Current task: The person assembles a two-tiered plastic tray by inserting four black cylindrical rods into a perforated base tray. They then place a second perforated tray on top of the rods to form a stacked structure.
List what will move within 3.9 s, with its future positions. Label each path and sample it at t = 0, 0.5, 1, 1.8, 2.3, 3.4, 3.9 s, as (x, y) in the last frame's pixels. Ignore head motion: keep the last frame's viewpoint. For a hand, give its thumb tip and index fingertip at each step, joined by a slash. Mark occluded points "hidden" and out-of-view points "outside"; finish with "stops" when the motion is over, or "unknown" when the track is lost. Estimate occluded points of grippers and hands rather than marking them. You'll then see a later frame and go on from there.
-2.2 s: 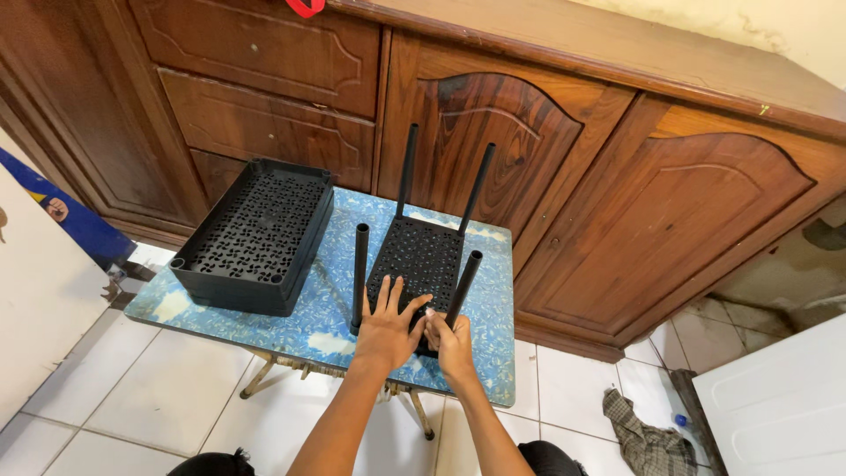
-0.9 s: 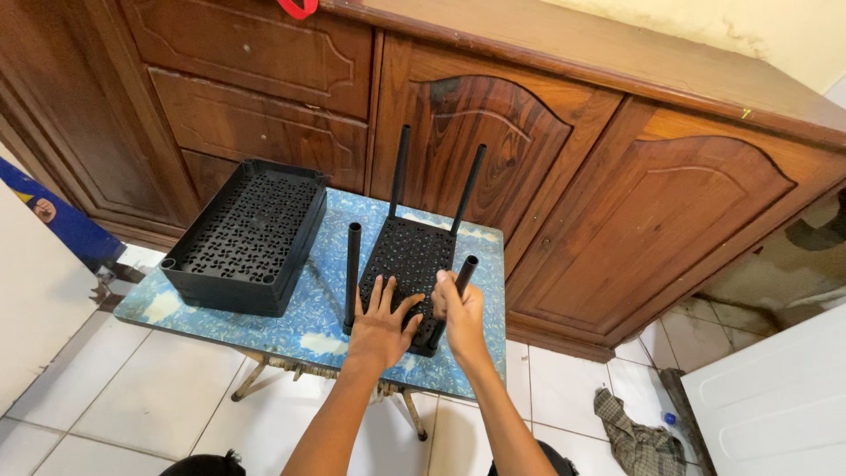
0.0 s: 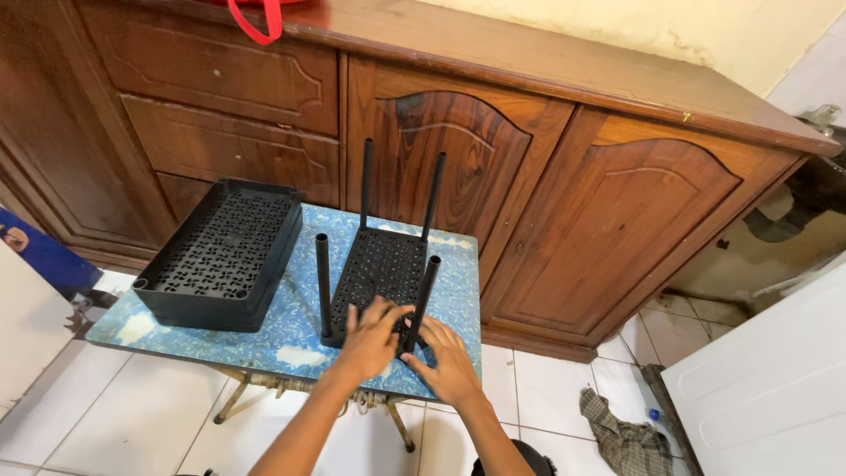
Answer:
black perforated base tray: (378, 283) (375, 285) (379, 286) (395, 281) (407, 277) (399, 291) (399, 290)
black cylindrical rod: (422, 304) (428, 304) (433, 307) (435, 306) (456, 316) (457, 299) (455, 301)
black cylindrical rod: (324, 286) (324, 286) (324, 286) (324, 286) (324, 286) (353, 289) (353, 292)
left hand: (398, 333)/(406, 304) (441, 261)/(442, 262) (438, 247)/(442, 284) (444, 251)/(436, 286) (491, 270)/(476, 299) (360, 225)/(373, 259) (366, 232)/(369, 274)
right hand: (404, 358)/(413, 323) (408, 357)/(418, 335) (414, 361)/(418, 334) (409, 352)/(420, 329) (419, 347)/(422, 333) (439, 330)/(435, 312) (444, 327)/(428, 321)

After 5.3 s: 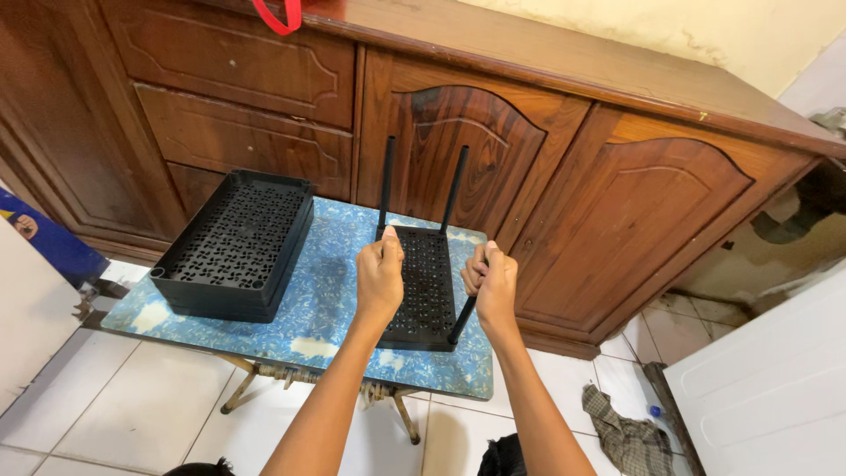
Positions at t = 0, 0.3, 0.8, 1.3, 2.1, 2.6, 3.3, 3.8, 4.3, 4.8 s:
black perforated base tray: (420, 288) (422, 288) (428, 294) (417, 300) (426, 323) (395, 311) (397, 321) (401, 302) stops
black cylindrical rod: (471, 299) (496, 321) (541, 366) (525, 388) (500, 422) hidden hidden (335, 282) (331, 243) (301, 263)
black cylindrical rod: (378, 288) (379, 289) (380, 300) (375, 298) (340, 205) stops
black cylindrical rod: (453, 190) (453, 190) (453, 190) (453, 190) (453, 190) (453, 190) (503, 296) (503, 295) (494, 283) (496, 295)
left hand: (391, 229)/(386, 271) (394, 233)/(396, 267) (394, 247)/(399, 271) (389, 240)/(393, 260) (447, 263)/(437, 251) (435, 286)/(434, 273) (330, 251)/(333, 295) (344, 220)/(337, 259) stops
right hand: (492, 240)/(490, 275) (486, 240)/(488, 276) (491, 243)/(492, 282) (484, 250)/(488, 290) (445, 288)/(443, 300) (405, 365)/(405, 341) (523, 244)/(504, 246) (511, 244)/(509, 276) (508, 241)/(505, 271) (504, 257)/(504, 285)

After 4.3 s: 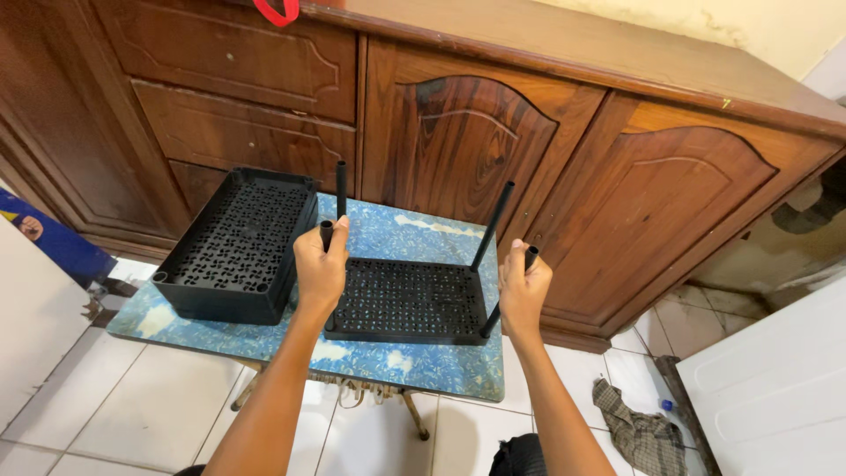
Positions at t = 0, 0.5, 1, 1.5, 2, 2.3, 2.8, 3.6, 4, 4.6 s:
black cylindrical rod: (326, 271) (319, 274) (321, 277) (408, 184) stops
black cylindrical rod: (492, 226) (492, 226) (492, 226) (492, 226) (492, 226) (481, 300) (481, 310) (477, 318) stops
black cylindrical rod: (508, 292) (510, 308) (526, 342) (511, 370) (399, 357) (392, 359) (385, 337) (379, 320) (377, 318) (372, 316)
left hand: (345, 221)/(340, 254) (343, 216)/(337, 253) (340, 214)/(338, 242) (405, 260)/(387, 234) (407, 241)/(412, 262) (400, 240)/(404, 267) (382, 232)/(393, 271) (381, 233)/(386, 272) stops
right hand: (517, 241)/(514, 272) (513, 257)/(513, 287) (509, 265)/(507, 295) (487, 285)/(472, 292) (493, 263)/(503, 248) (495, 244)/(484, 246) (500, 247)/(493, 281) (492, 254)/(498, 293) (493, 259)/(479, 288) (502, 265)/(483, 300)

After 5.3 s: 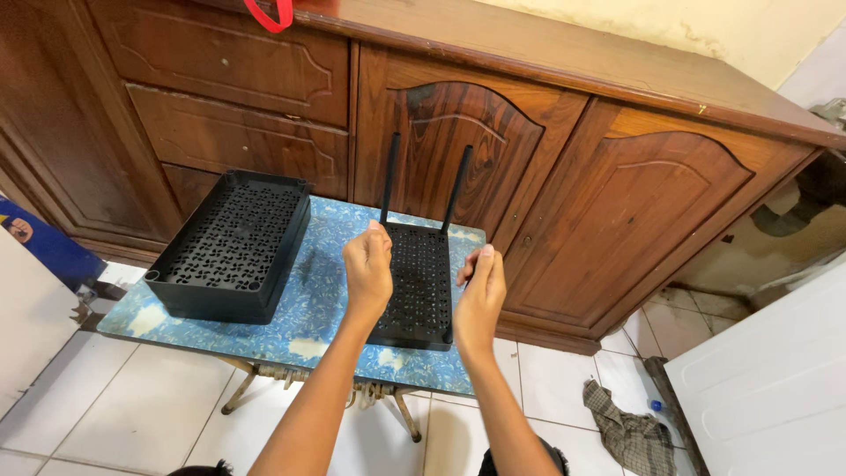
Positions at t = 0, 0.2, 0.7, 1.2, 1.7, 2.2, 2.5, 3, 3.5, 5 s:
black perforated base tray: (414, 286) (416, 284) (417, 283) (414, 281) (412, 286) (419, 290) (421, 284) (417, 281) (418, 285) (417, 266)
black cylindrical rod: (366, 284) (369, 283) (365, 284) (367, 279) (363, 283) (368, 282) (370, 281) (362, 282) (367, 278) (370, 267)
left hand: (374, 222)/(383, 258) (379, 223)/(387, 257) (374, 219)/(379, 255) (376, 216)/(378, 255) (373, 218)/(376, 255) (375, 222)/(387, 251) (380, 219)/(390, 251) (372, 221)/(369, 263) (379, 218)/(381, 253) (531, 199)/(490, 198)
right hand: (488, 251)/(466, 269) (488, 248)/(466, 277) (487, 235)/(488, 272) (486, 244)/(471, 270) (485, 241)/(483, 272) (483, 240)/(462, 254) (484, 250)/(469, 278) (491, 233)/(487, 267) (486, 246)/(476, 276) (446, 339)/(459, 314)

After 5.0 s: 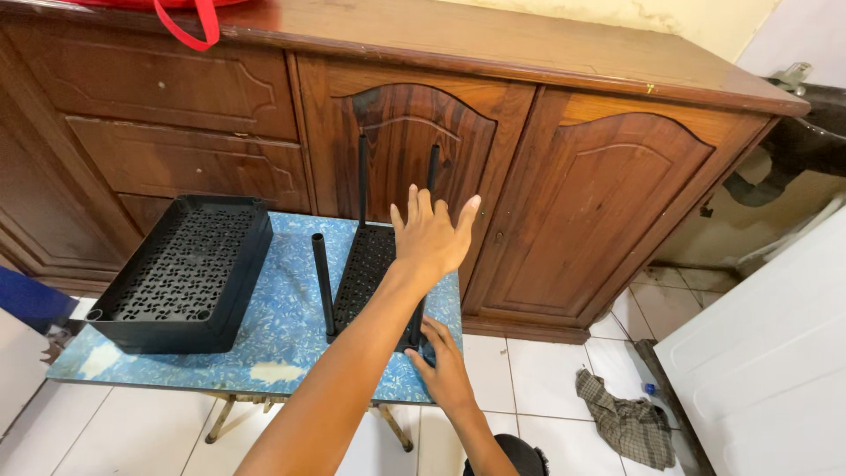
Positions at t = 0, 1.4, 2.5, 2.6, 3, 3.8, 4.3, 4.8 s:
black perforated base tray: (373, 280) (375, 295) (354, 328) (349, 327) (349, 324) (331, 323) (336, 314) (331, 316)
black cylindrical rod: (362, 180) (362, 180) (362, 180) (362, 180) (362, 180) (407, 298) (413, 307) (411, 309)
black cylindrical rod: (431, 178) (431, 178) (457, 280) (455, 285) (430, 313) (305, 319) (305, 314) (301, 312)
black cylindrical rod: (419, 311) (402, 312) (214, 357) (205, 345) (216, 272) (159, 230) stops
black cylindrical rod: (324, 286) (321, 287) (197, 257) stops
left hand: (472, 203)/(438, 205) (369, 216)/(356, 228) (276, 227)/(285, 255) (259, 216)/(256, 227) (276, 229)/(246, 209) (290, 249)/(309, 279) (296, 251)/(294, 279) (288, 251)/(303, 276)
right hand: (408, 353)/(421, 325) (428, 294)/(421, 281) (466, 247)/(472, 226) (459, 257)/(463, 234) (422, 294)/(428, 272) (393, 243)/(384, 244) (400, 237)/(399, 274) (408, 252)/(397, 278)

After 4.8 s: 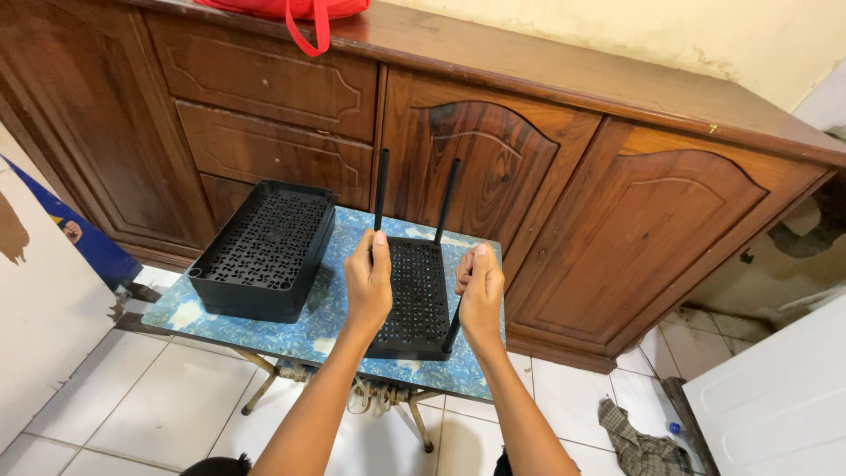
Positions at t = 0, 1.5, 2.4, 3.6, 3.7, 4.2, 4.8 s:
black perforated base tray: (408, 297) (413, 295) (389, 290) (409, 304) (422, 310) (450, 300) (442, 294)
black cylindrical rod: (461, 307) (459, 306) (405, 293) (452, 340) (473, 343) (527, 309) (511, 299)
black cylindrical rod: (368, 294) (367, 289) (343, 290) (357, 296) (370, 299) (401, 292) (397, 289)
left hand: (380, 234)/(386, 259) (376, 231)/(375, 275) (349, 231)/(347, 274) (364, 237)/(362, 279) (379, 240)/(377, 283) (414, 235)/(412, 277) (411, 234)/(408, 275)
right hand: (484, 248)/(469, 271) (463, 252)/(472, 290) (454, 249)/(435, 275) (465, 262)/(461, 289) (479, 263)/(471, 291) (503, 256)/(502, 290) (500, 260)/(503, 289)

